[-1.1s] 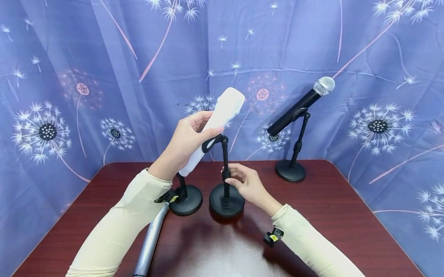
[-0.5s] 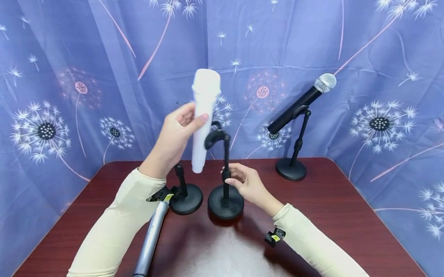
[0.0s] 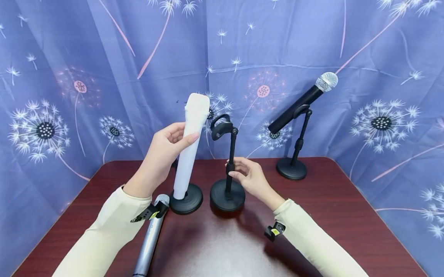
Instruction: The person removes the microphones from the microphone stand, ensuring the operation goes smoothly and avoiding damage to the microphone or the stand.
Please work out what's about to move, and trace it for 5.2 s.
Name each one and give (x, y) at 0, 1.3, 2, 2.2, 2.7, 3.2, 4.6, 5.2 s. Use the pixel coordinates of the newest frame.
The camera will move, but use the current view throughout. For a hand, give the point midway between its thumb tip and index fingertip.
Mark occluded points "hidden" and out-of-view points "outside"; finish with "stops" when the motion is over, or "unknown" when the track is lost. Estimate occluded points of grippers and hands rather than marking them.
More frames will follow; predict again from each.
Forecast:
white microphone: (189, 146) (184, 197) (189, 226) (191, 232) (194, 237) (195, 241) stops
black desktop microphone stand: (230, 167) (220, 169) stops
left hand: (199, 130) (190, 176) (197, 202) (198, 207) (200, 218) (201, 224) (197, 216) (192, 184)
right hand: (230, 168) (221, 169) stops

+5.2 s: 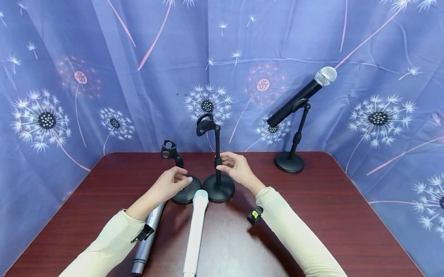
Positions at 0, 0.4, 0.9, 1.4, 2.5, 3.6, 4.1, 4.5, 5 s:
left hand: (191, 176) (194, 143) (209, 115) (211, 122) (214, 121) (214, 118) (214, 129) (213, 132) (210, 141)

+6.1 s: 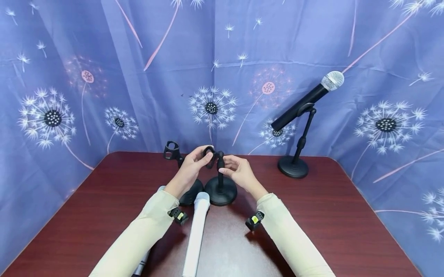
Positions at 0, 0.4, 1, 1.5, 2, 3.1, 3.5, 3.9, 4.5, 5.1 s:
black microphone with silver head: (307, 102) (307, 102) (307, 102) (307, 102) (307, 102) (307, 102) (307, 102) (307, 101) (304, 104) (290, 105)
black desktop microphone stand: (301, 143) (301, 143) (301, 143) (301, 143) (301, 143) (301, 143) (301, 142) (301, 142) (298, 145) (287, 149)
left hand: (214, 149) (221, 150) (222, 150) (212, 164) (210, 180) (209, 192) (208, 192) (208, 192) (207, 191) (206, 189)
right hand: (222, 165) (222, 164) (222, 164) (235, 172) (266, 157) (306, 142) (303, 142) (302, 142) (298, 146) (287, 151)

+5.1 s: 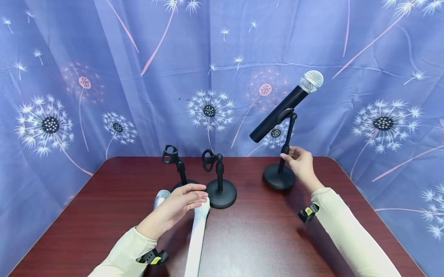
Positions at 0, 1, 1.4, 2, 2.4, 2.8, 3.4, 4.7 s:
black microphone with silver head: (287, 106) (269, 110) (258, 116) (245, 125) (241, 129) (240, 132) (239, 129) (218, 142)
black desktop microphone stand: (285, 150) (271, 158) (264, 165) (257, 172) (254, 174) (253, 176) (253, 172) (259, 161)
left hand: (205, 191) (209, 175) (212, 155) (233, 129) (245, 125) (250, 128) (247, 124) (223, 131)
right hand: (285, 151) (271, 160) (263, 167) (255, 174) (253, 176) (252, 179) (252, 174) (258, 164)

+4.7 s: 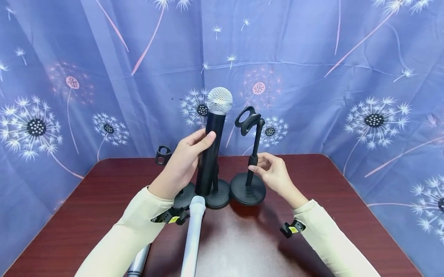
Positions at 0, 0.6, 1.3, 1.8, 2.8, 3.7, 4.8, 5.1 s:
black microphone with silver head: (212, 142) (215, 177) (227, 211) (233, 222) (234, 233) (235, 238) stops
left hand: (217, 131) (221, 166) (231, 194) (237, 204) (238, 216) (239, 220) (232, 194) (234, 158)

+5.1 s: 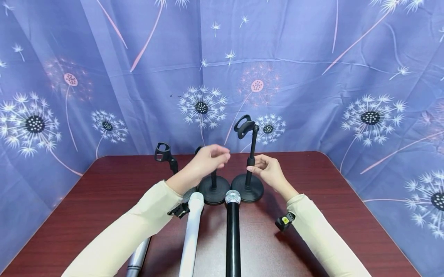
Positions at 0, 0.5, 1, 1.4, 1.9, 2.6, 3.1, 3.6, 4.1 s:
black desktop microphone stand: (250, 162) (250, 162) (250, 161) (250, 162) (251, 161) (250, 168) stops
left hand: (232, 155) (258, 120) (258, 122) (257, 126) (257, 127) (257, 140) (255, 150) (254, 148) (245, 146)

